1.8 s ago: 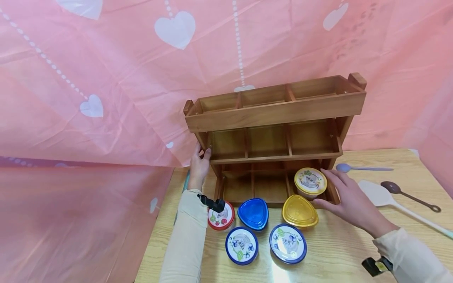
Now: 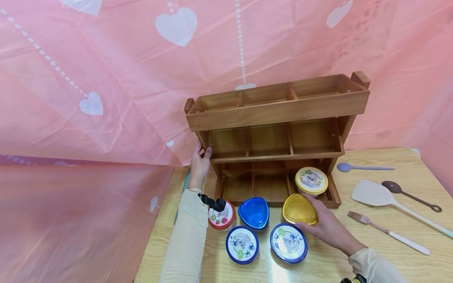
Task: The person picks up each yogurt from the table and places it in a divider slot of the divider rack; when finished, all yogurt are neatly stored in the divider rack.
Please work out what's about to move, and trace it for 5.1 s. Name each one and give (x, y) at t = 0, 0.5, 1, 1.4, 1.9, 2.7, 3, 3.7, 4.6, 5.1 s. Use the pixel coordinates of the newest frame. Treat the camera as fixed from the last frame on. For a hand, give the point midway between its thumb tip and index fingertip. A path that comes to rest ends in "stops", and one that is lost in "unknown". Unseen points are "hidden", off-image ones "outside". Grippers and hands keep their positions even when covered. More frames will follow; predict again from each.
triangular yellow yogurt cup: (299, 211) (301, 210) (302, 200) (293, 189) (284, 180) (276, 178) stops
right hand: (306, 208) (308, 207) (309, 198) (302, 187) (293, 178) (284, 177) (281, 179) (279, 180) (285, 179) (274, 187)

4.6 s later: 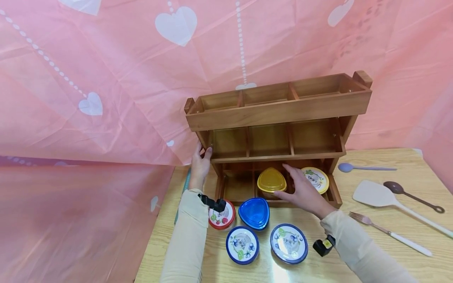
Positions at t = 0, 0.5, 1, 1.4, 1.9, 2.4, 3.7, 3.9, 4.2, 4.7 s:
triangular blue yogurt cup: (254, 213) (254, 213) (254, 213) (254, 213) (253, 213) (252, 213) (250, 196) (247, 190) (240, 183) (235, 181)
right hand: (286, 179) (274, 188) (266, 202) (262, 209) (261, 212) (259, 212) (258, 195) (255, 190) (249, 183) (243, 179)

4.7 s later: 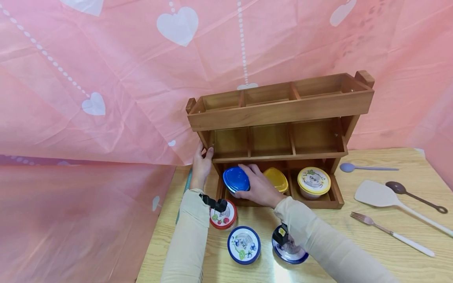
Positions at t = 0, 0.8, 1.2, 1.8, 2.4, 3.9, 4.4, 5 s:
right hand: (244, 179) (241, 179) (239, 180) (239, 183) (238, 181) (301, 213) (297, 235) (296, 242)

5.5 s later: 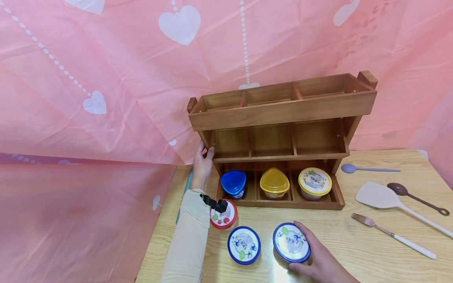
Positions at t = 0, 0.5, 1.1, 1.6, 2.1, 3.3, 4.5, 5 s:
round blue-rimmed yogurt cup: (292, 242) (311, 218) (334, 175) (332, 139) (324, 134) stops
right hand: (298, 240) (318, 218) (345, 178) (341, 139) (332, 132) (331, 135) (299, 191) (282, 215)

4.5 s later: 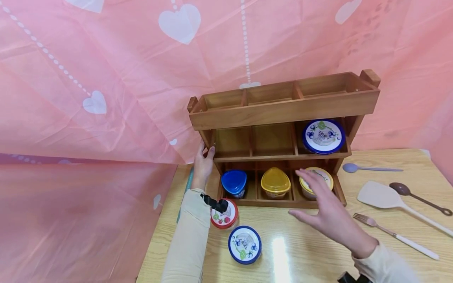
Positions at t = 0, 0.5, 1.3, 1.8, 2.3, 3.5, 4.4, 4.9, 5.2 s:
round blue-rimmed yogurt cup: (245, 244) (245, 244) (245, 244) (244, 245) (244, 244) (270, 224) (277, 178) (275, 146) (275, 139)
right hand: (300, 191) (283, 216) (256, 242) (253, 245) (252, 243) (278, 224) (287, 178) (286, 147) (286, 139)

